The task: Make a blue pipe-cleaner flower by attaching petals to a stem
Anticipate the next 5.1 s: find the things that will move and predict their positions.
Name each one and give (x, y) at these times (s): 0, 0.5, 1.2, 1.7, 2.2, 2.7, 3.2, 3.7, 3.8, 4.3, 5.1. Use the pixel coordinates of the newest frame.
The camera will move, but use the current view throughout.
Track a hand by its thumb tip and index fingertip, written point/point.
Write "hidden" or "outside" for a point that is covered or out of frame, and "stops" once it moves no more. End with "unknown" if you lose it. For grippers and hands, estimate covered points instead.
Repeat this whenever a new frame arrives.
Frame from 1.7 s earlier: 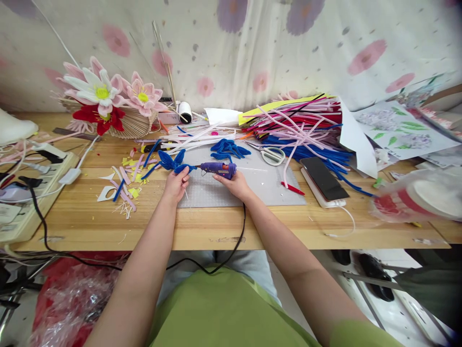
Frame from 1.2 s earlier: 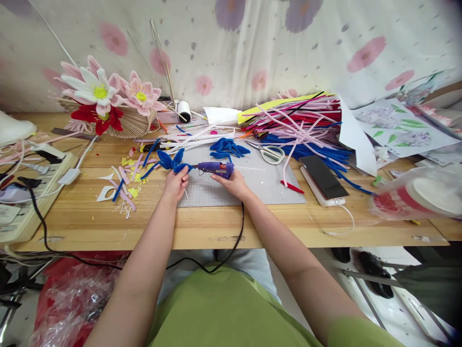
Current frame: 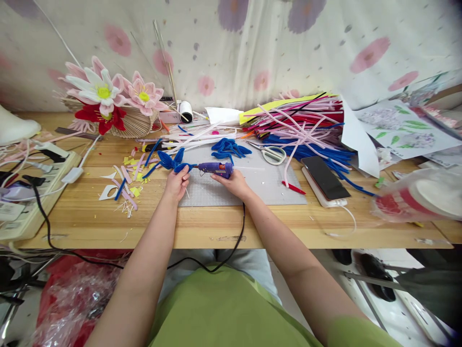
purple hot glue gun: (219, 169) (279, 152) (269, 157) stops
blue pipe-cleaner flower on a stem: (171, 160) (169, 162) (162, 160) (163, 160) (164, 157) (163, 135) (225, 109) (216, 147) (214, 147) (202, 155) (208, 164)
blue pipe-cleaner petal: (182, 168) (182, 168) (187, 170) (187, 171) (191, 172) (195, 172) (193, 172) (201, 176) stops
left hand: (192, 165)/(183, 171) (190, 167)/(182, 171) (196, 169)/(185, 161) (197, 171)/(184, 158) (195, 175)/(192, 171) (198, 176)/(198, 169) (197, 175)/(189, 169) (202, 174)/(206, 174) (202, 174)/(208, 175) (201, 176)/(207, 176) (204, 172)/(208, 171)
right hand: (211, 175)/(213, 172) (267, 155)/(267, 160) (262, 164)/(274, 165) (194, 164)/(197, 166) (173, 165)/(178, 164) (169, 149)/(174, 151) (220, 126)/(230, 128) (220, 153)/(223, 156) (217, 154)/(222, 157) (212, 161)/(212, 162) (216, 169)/(219, 167)

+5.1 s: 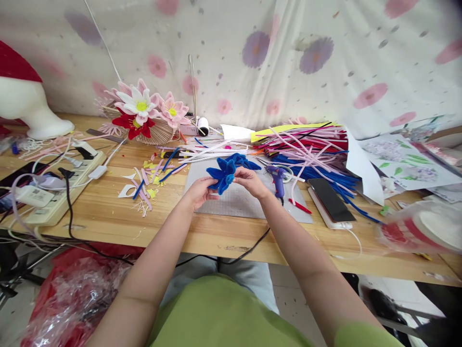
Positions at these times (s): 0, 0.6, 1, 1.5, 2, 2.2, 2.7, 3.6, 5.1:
blue pipe-cleaner flower on a stem: (224, 174) (227, 177) (227, 179) (225, 181) (223, 186) (221, 184) (219, 187) (229, 175) (226, 178)
left hand: (220, 181)/(222, 180) (223, 181)/(227, 182) (227, 182)/(228, 184) (227, 182)/(227, 183) (223, 185)/(223, 184) (223, 183)/(219, 181) (223, 183)/(216, 181) (229, 171)/(221, 165) (231, 179)/(222, 175)
right hand: (231, 180)/(233, 178) (234, 182)/(235, 179) (234, 183)/(236, 182) (233, 182)/(233, 182) (231, 187)/(229, 184) (230, 185)/(227, 185) (228, 185)/(223, 187) (236, 178)/(228, 178) (231, 182)/(227, 180)

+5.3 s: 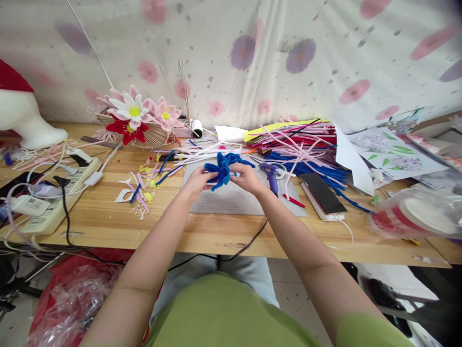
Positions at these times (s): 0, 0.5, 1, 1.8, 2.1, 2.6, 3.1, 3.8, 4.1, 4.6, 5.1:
left hand: (221, 174)/(217, 171) (203, 167)/(205, 166) (215, 167)/(213, 165) (222, 167)/(216, 167) (221, 166)/(218, 164) (224, 165)/(215, 165) (221, 157)/(215, 162) (213, 173)/(215, 174) (214, 170)/(222, 177) (223, 172)/(224, 173) (222, 172)/(221, 173)
right hand: (224, 176)/(222, 176) (218, 176)/(216, 180) (219, 176)/(222, 182) (219, 179)/(218, 178) (221, 176)/(223, 181) (218, 174)/(219, 179) (219, 171)/(219, 177) (227, 168)/(221, 171) (231, 166)/(225, 166) (228, 167)/(224, 167) (227, 168)/(223, 168)

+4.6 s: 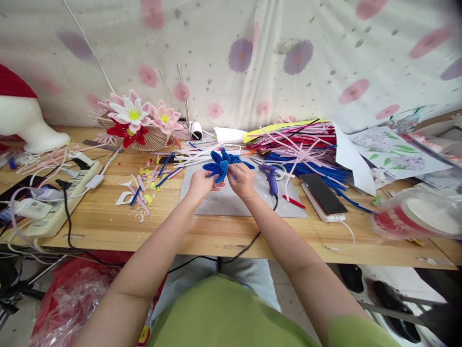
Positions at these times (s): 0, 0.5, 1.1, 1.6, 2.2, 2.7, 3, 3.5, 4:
blue pipe-cleaner flower on a stem: (219, 166) (218, 166) (216, 170) (218, 178) (210, 182) (209, 186) (210, 185) (208, 185) (207, 183)
left hand: (222, 174)/(223, 175) (221, 173)/(220, 175) (217, 177)/(219, 181) (213, 177)/(214, 179) (216, 185)/(211, 179) (213, 191)/(203, 173) (213, 192)/(202, 170) (214, 190)/(200, 168) (213, 187)/(199, 167)
right hand: (227, 169)/(223, 169) (226, 169)/(222, 170) (223, 173)/(220, 173) (225, 180)/(223, 182) (220, 183)/(219, 182) (219, 186)/(217, 187) (221, 186)/(218, 186) (217, 190)/(217, 186) (217, 186)/(216, 186)

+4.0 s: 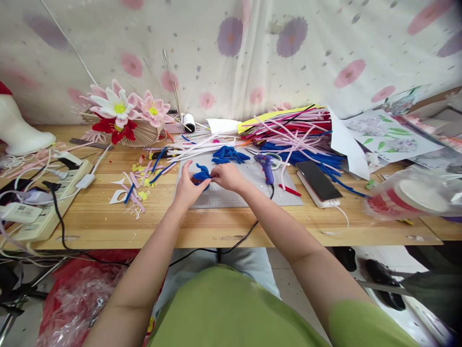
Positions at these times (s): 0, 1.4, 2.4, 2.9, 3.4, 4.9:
blue pipe-cleaner flower on a stem: (201, 176) (211, 168) (215, 164) (211, 162) (207, 169) (199, 169)
left hand: (208, 180)/(192, 160) (193, 160)/(194, 159) (223, 183)/(214, 141) (213, 179)/(199, 139) (210, 181)/(201, 153) (208, 185)/(203, 155)
right hand: (212, 179)/(211, 179) (218, 176)/(218, 175) (222, 176)/(220, 176) (218, 171)/(217, 172) (215, 177)/(215, 179) (206, 172)/(206, 174)

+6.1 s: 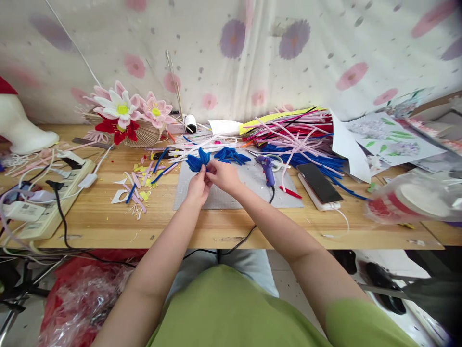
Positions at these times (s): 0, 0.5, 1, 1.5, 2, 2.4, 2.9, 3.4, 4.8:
blue pipe-cleaner flower on a stem: (199, 161) (204, 163) (206, 165) (205, 163) (206, 161) (203, 157) (198, 180) (205, 180) (195, 165)
left hand: (205, 163)/(210, 166) (207, 171)/(211, 174) (202, 170)/(208, 174) (206, 173)/(209, 175) (202, 171)/(208, 171) (205, 167)/(203, 172) (197, 178)/(196, 178) (195, 181)/(201, 176) (187, 170)/(189, 166)
right hand: (207, 173)/(206, 171) (213, 168)/(218, 160) (208, 170)/(211, 156) (210, 167)/(214, 156) (212, 168)/(213, 156) (223, 164)/(220, 153) (209, 170)/(203, 161) (203, 169)/(200, 167) (201, 173)/(203, 181)

